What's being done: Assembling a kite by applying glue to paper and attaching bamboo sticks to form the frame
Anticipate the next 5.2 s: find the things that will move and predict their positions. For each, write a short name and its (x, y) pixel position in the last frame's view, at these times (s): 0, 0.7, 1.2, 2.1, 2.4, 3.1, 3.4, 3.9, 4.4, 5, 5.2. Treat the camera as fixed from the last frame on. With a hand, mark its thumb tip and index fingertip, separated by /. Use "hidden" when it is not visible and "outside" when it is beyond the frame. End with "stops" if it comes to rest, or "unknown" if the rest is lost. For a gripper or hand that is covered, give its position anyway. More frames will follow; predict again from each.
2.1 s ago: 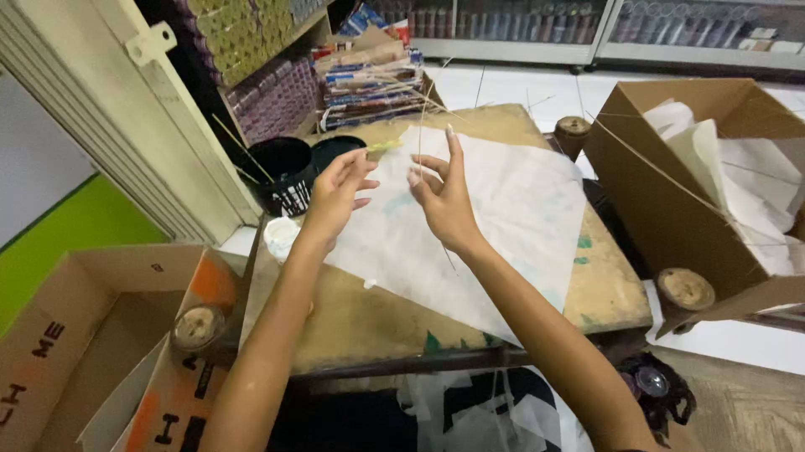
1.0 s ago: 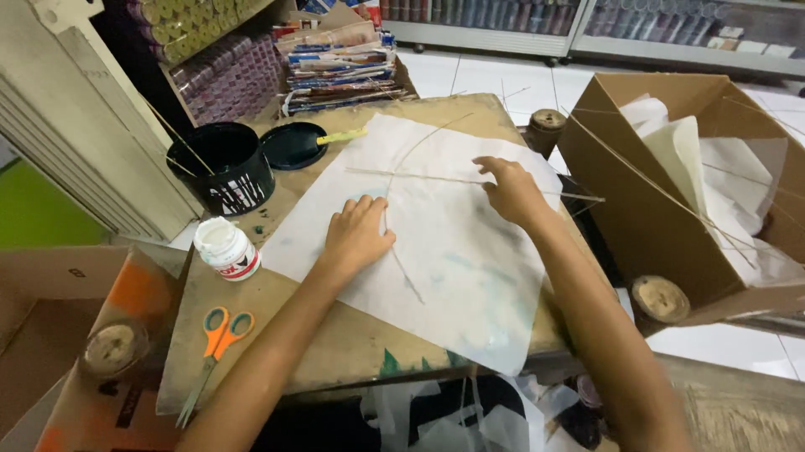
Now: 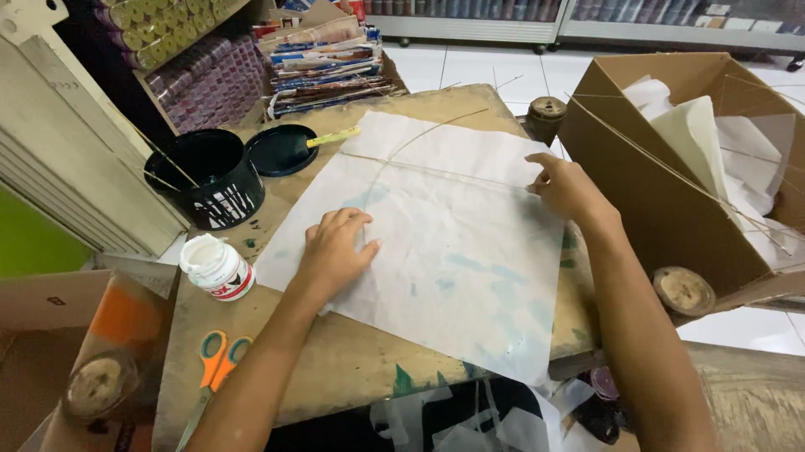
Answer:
bamboo kite frame: (434, 172) (427, 201) (462, 148) (448, 166) (431, 182) (433, 189) (426, 193) (425, 198) (421, 199) (426, 198) (427, 202)
white kite paper sheet: (425, 239) (429, 245) (432, 251) (423, 224) (431, 220) (421, 219) stops
left hand: (376, 244)/(371, 224) (341, 222)/(331, 202) (377, 210)/(354, 195) (395, 212)/(371, 186) (376, 266)/(351, 259) (371, 228)/(361, 202) (374, 227)/(363, 206) (373, 228)/(364, 207) (371, 233)/(368, 211) stops
right hand: (537, 192)/(528, 162) (466, 244)/(440, 204) (476, 203)/(466, 159) (467, 215)/(452, 173) (461, 233)/(441, 195) (455, 233)/(441, 192) (448, 241)/(435, 198) (448, 245)/(432, 205) (435, 229)/(423, 194) (433, 215)/(429, 185) (432, 218)/(431, 187)

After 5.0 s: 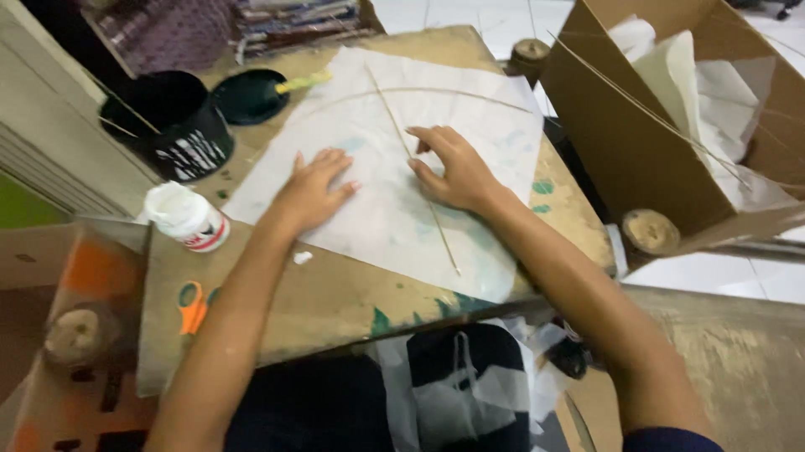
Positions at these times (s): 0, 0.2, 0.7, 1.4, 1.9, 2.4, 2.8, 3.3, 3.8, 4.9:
white glue jar: (187, 217) (187, 217) (187, 217) (187, 217) (187, 217) (183, 208) (189, 206) (274, 140) (322, 134) (332, 152)
left hand: (355, 184)/(352, 162) (354, 186)/(351, 163) (356, 187)/(353, 163) (356, 191)/(354, 163) (320, 178)/(322, 154) (156, 217)/(143, 186) (194, 235)/(150, 186) (282, 175)/(243, 117) (338, 155)/(299, 110) (344, 174)/(316, 126)
right hand: (412, 162)/(407, 131) (411, 165)/(409, 132) (418, 165)/(417, 128) (410, 178)/(402, 141) (372, 146)/(367, 100) (198, 222)/(169, 182) (197, 228)/(162, 190) (318, 161)/(287, 113) (392, 162)/(387, 110) (447, 199)/(420, 147)

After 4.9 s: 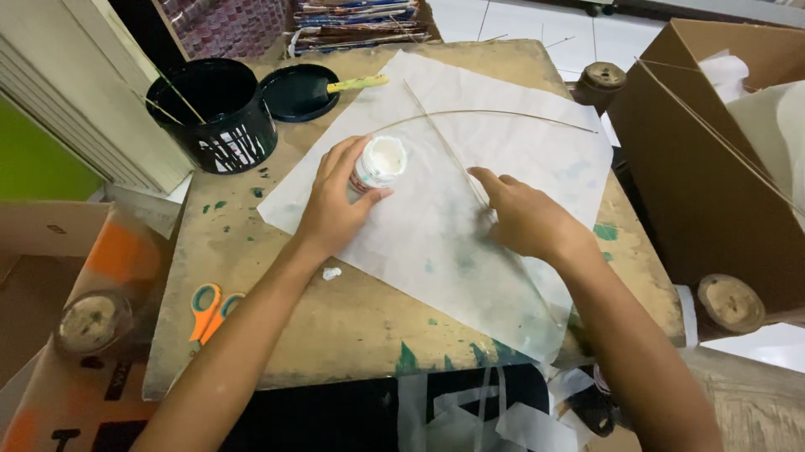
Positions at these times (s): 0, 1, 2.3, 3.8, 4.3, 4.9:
bamboo kite frame: (468, 180) (452, 183) (434, 207) (445, 193) stops
white kite paper sheet: (453, 195) (453, 195) (438, 201) stops
white glue jar: (379, 166) (379, 171) (364, 159) (379, 168) stops
left hand: (392, 194)/(369, 139) (396, 196)/(374, 142) (382, 185)/(352, 132) (393, 194)/(369, 140) stops
right hand: (500, 234)/(476, 173) (486, 222)/(469, 170) (437, 233)/(442, 178) (434, 208)/(427, 166) (462, 221)/(445, 163) (444, 219)/(434, 169)

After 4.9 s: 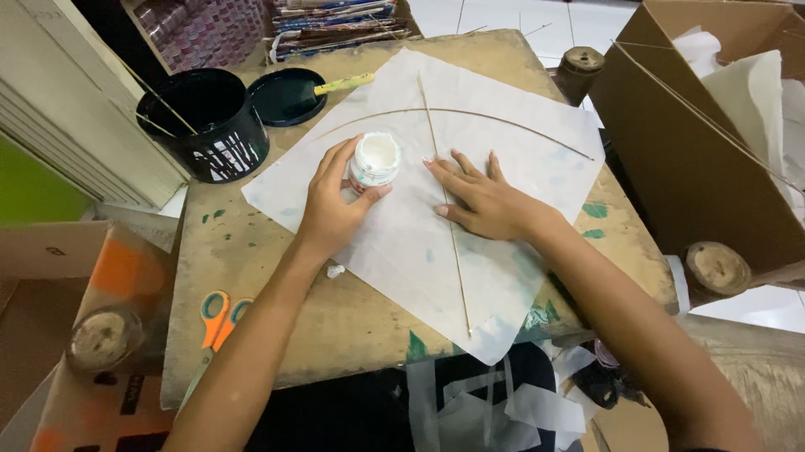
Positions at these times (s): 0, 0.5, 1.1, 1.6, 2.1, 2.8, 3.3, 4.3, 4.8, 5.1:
white glue jar: (375, 163) (375, 164) (375, 166) (396, 178) (400, 180) (373, 161) (369, 154) (238, 227) stops
left hand: (389, 188)/(361, 137) (390, 189)/(362, 138) (392, 190)/(367, 138) (402, 200)/(404, 154) (404, 200)/(407, 155) (389, 186)/(352, 131) (390, 179)/(342, 117) (304, 215)/(275, 170) (406, 199)/(411, 152) (392, 193)/(400, 147)
right hand: (442, 208)/(429, 160) (445, 205)/(429, 162) (457, 175)/(455, 123) (430, 228)/(411, 184) (433, 225)/(415, 186) (449, 208)/(437, 152) (436, 200)/(433, 138) (356, 230)/(349, 152) (465, 255)/(453, 185) (471, 252)/(454, 183)

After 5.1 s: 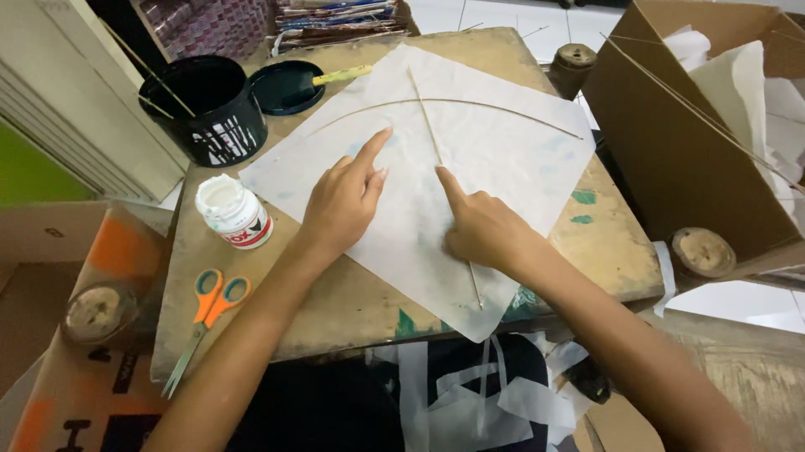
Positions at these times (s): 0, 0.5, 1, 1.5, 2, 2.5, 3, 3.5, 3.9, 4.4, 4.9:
bamboo kite frame: (441, 167) (459, 151) (446, 115) (446, 110) (439, 111) (440, 96) (427, 96) stops
left hand: (381, 176)/(388, 131) (378, 179)/(380, 135) (412, 193)/(405, 146) (422, 201)/(404, 170) (413, 210)/(415, 213) (370, 182)/(379, 186) (367, 178)/(375, 185) (367, 175)/(376, 179) (365, 178)/(373, 182) stops
right hand: (458, 237)/(443, 169) (465, 221)/(455, 156) (441, 158)/(448, 96) (446, 149)/(460, 88) (439, 142)/(454, 88) (416, 172)/(386, 150) (413, 200)/(376, 156) (404, 191)/(381, 152) (387, 198)/(385, 150) (397, 189)/(398, 143) (398, 197)/(390, 147)

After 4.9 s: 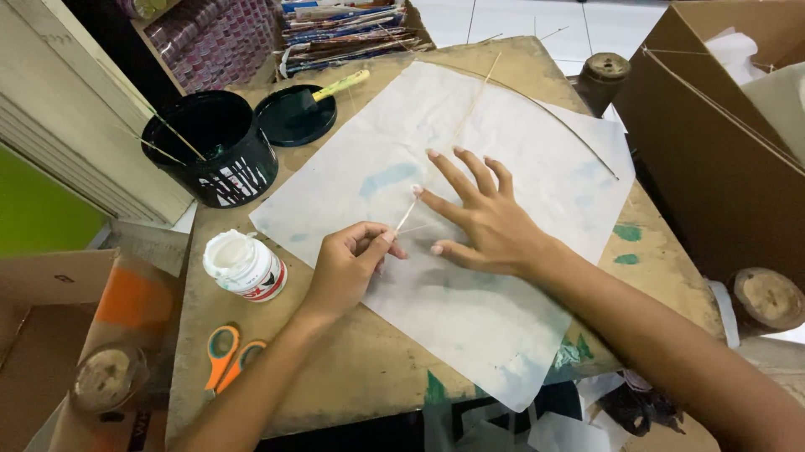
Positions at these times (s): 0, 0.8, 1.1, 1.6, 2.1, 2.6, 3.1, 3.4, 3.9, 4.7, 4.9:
bamboo kite frame: (457, 131) (455, 136) (459, 134) (458, 134) (460, 135) (461, 133) (468, 137) (470, 141) (473, 152) (466, 148) (463, 147)
left hand: (389, 235)/(398, 241) (385, 237)/(396, 242) (385, 236)/(395, 239) (387, 238)/(395, 240) (389, 237)/(399, 240) (394, 236)/(403, 240) (396, 237)/(404, 242) (399, 242)/(405, 246) (425, 278)/(428, 279) (423, 271)/(425, 273) (422, 269)/(425, 273)
right hand: (426, 252)/(415, 193) (422, 276)/(402, 221) (424, 262)/(413, 200) (428, 243)/(417, 188) (424, 275)/(403, 217) (422, 284)/(401, 224) (437, 237)/(434, 190) (434, 247)/(427, 198) (469, 196)/(474, 149) (494, 209)/(454, 194) (493, 210)/(465, 194)

